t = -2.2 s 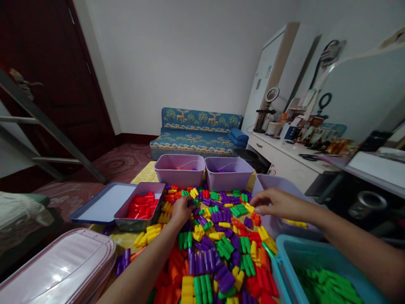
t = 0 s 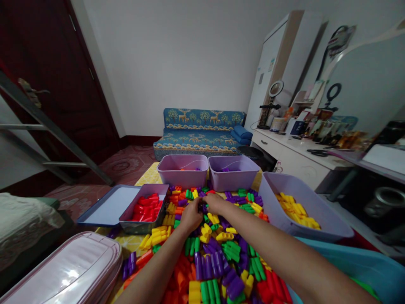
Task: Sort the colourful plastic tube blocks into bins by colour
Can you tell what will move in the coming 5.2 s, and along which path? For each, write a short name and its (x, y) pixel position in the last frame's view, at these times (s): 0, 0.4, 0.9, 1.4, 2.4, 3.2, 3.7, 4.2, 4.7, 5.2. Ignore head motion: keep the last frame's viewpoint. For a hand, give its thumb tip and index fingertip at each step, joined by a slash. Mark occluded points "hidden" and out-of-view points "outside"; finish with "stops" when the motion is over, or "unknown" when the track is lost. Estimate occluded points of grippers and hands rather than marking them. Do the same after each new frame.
purple tube block: hidden hidden hidden (199, 201) (198, 202) (199, 204) (206, 201) (225, 164) hidden hidden
left hand: (199, 213)/(204, 198) (199, 212)/(207, 201) (198, 210)/(202, 196) (202, 204)/(200, 198) (203, 206)/(201, 199) (204, 208)/(202, 200) (202, 200)/(204, 196) (209, 209)/(209, 203) (209, 209)/(208, 206) (209, 209)/(208, 206)
right hand: (209, 209)/(203, 202) (212, 208)/(208, 206) (215, 212)/(210, 207) (213, 215)/(211, 213) (213, 215)/(211, 213) (214, 216)/(212, 213) (205, 210)/(204, 205) (224, 166)/(226, 162) (227, 170)/(231, 170) (227, 170)/(231, 169)

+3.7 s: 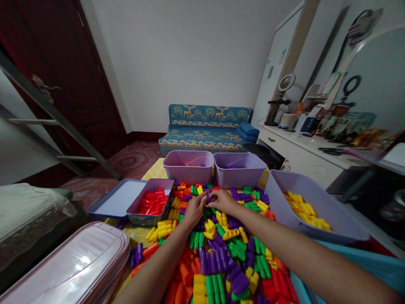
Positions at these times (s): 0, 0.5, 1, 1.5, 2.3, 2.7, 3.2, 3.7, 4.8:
purple tube block: (211, 198) (231, 161) hidden hidden hidden hidden hidden hidden hidden
green tube block: hidden hidden hidden hidden (216, 203) (215, 204) (221, 207) (345, 257) hidden
left hand: (207, 196)/(209, 192) (214, 205)/(214, 199) (214, 205)/(213, 202) (215, 205)/(213, 203) (212, 206)/(214, 201) (207, 206)/(213, 199) (213, 214)/(215, 200) (209, 214)/(216, 207) (205, 207)/(210, 199)
right hand: (210, 206)/(208, 201) (230, 163)/(232, 159) (233, 166)/(237, 167) (233, 167)/(237, 166) (217, 209)/(213, 199) (217, 212)/(212, 203) (223, 210)/(221, 210) (339, 256)/(335, 248) unknown

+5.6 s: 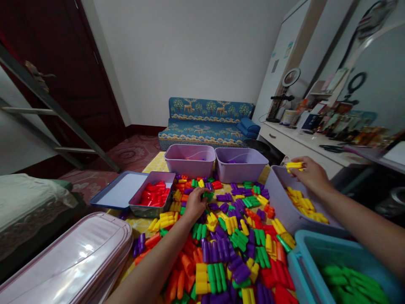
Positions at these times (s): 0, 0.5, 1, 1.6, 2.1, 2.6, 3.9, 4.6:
pile of mixed-colour tube blocks: (218, 237) (218, 237) (220, 238) (219, 244) (220, 253) (216, 248) (219, 232) (218, 237)
left hand: (205, 199)/(211, 192) (208, 195)/(200, 180) (221, 204)/(215, 191) outside/(188, 252) (211, 253)/(209, 221) outside (174, 258)/(165, 233) (220, 218)/(220, 205)

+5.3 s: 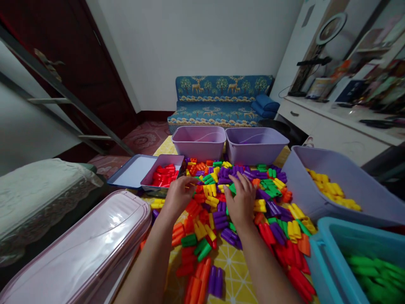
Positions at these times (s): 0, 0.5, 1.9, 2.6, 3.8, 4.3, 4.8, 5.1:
orange tube block: hidden (202, 191) (178, 168) hidden hidden hidden hidden hidden
red tube block: hidden hidden hidden hidden (221, 194) (221, 194) (223, 186) (228, 183)
left hand: (194, 188)/(199, 182) (199, 196)/(201, 184) (176, 172)/(174, 162) (223, 196)/(224, 183) (202, 191)/(199, 180) (207, 201)/(210, 184) (214, 191)/(216, 179) (209, 190)/(211, 178)
right hand: (227, 186)/(229, 177) (214, 195)/(207, 182) (214, 192)/(211, 182) (220, 193)/(217, 178) (223, 166)/(224, 161) (219, 197)/(221, 176) (220, 189)/(218, 181) (224, 183)/(227, 177)

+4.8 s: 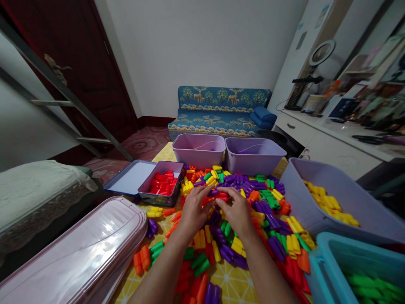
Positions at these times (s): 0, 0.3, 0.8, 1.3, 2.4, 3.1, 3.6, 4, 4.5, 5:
red tube block: (221, 196) (227, 193) (208, 192) hidden hidden hidden hidden hidden hidden hidden
purple tube block: hidden hidden hidden hidden hidden hidden (211, 190) (216, 191) (242, 155) hidden
left hand: (212, 201)/(215, 188) (207, 200)/(210, 187) (210, 193)/(210, 187) (177, 177)/(179, 172) (231, 170)/(228, 159) (216, 201)/(217, 186) (211, 196)/(212, 183) (215, 193)/(216, 188) (219, 201)/(220, 182) (222, 187)/(222, 178)
right hand: (219, 198)/(217, 190) (223, 193)/(226, 186) (223, 188)/(220, 184) (231, 185)/(226, 183) (234, 163)/(234, 160) (233, 199)/(232, 183) (214, 196)/(210, 180) (215, 194)/(214, 190) (238, 164)/(240, 157) (233, 190)/(237, 178)

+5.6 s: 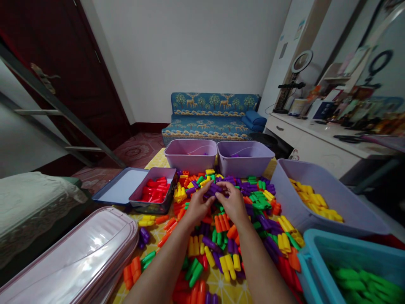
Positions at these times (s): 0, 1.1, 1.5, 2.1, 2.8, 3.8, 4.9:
yellow tube block: hidden hidden hidden (199, 188) (203, 192) (310, 175) hidden
left hand: (215, 197)/(215, 183) (214, 177)/(214, 167) (211, 205)/(215, 187) (202, 193)/(201, 181) (202, 189)/(203, 187) (206, 195)/(207, 190) (198, 194)/(204, 188)
right hand: (218, 193)/(216, 185) (231, 181)/(236, 172) (220, 200)/(218, 185) (214, 199)/(212, 190) (209, 202)/(206, 185) (280, 177)/(284, 172) (220, 203)/(213, 192)

